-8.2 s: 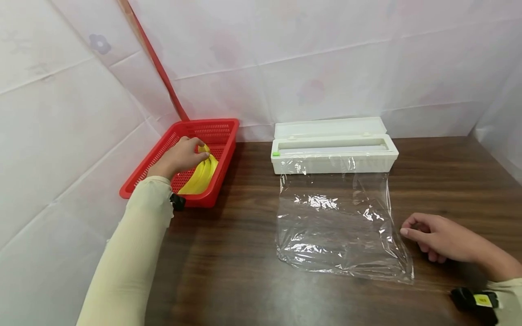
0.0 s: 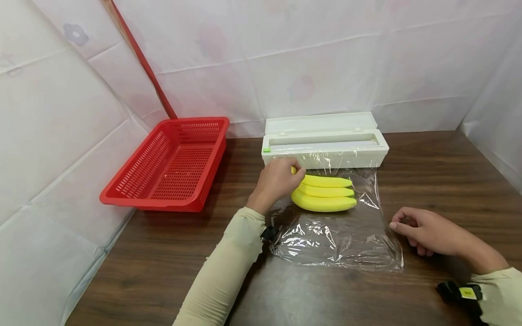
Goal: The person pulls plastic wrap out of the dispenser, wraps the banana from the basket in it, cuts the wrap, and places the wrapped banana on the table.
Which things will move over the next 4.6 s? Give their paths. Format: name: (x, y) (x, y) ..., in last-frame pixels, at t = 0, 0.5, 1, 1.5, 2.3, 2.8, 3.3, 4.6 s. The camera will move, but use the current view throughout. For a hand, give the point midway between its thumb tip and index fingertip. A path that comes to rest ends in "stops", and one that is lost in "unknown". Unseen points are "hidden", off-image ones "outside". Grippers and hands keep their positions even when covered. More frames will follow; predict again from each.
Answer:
left hand: (296, 172) (299, 172) (298, 174) (296, 176) (299, 173) (284, 164) (269, 162) (262, 153)

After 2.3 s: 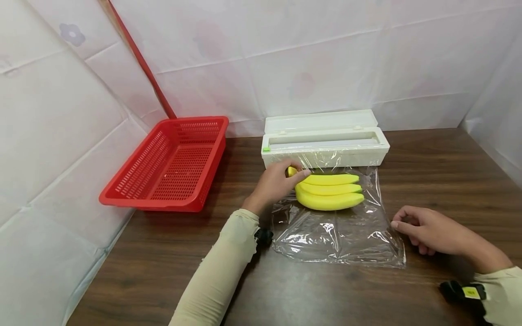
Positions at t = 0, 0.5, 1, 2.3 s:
left hand: (300, 172) (284, 163) (269, 161) (262, 152)
right hand: (387, 226) (388, 225) (382, 204) (316, 157)

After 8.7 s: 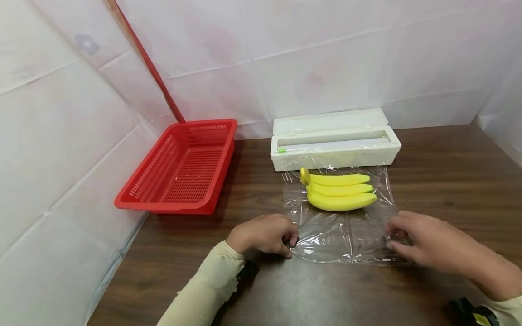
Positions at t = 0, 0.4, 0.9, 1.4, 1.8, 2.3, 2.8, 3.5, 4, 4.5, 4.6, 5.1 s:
yellow banana bunch: (338, 191) (338, 191) (338, 191) (338, 191) (338, 191) (338, 191) (338, 191) (334, 192) (331, 198) stops
clear plastic wrap sheet: (343, 216) (342, 216) (341, 210) (340, 198) (339, 190) (338, 189) (338, 190) (336, 189) (334, 195) stops
left hand: (283, 254) (283, 252) (284, 233) (286, 206) (283, 188) (288, 180) (292, 179) (296, 175) (295, 170) (290, 173) (290, 175) (294, 183)
right hand: (380, 243) (394, 266) (398, 241) (389, 209) (378, 187) (375, 178) (370, 174) (346, 200) (341, 203) stops

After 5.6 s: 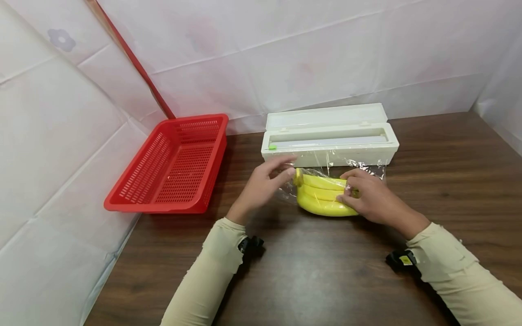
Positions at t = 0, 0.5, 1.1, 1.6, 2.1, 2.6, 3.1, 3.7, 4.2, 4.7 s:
left hand: (289, 166) (295, 176) (296, 177) (295, 177) (297, 180) (299, 181) (298, 180) (302, 183) (300, 180) (303, 186)
right hand: (337, 199) (345, 197) (357, 193) (357, 184) (353, 178) (350, 176) (356, 175) (351, 178) (330, 193) (318, 212)

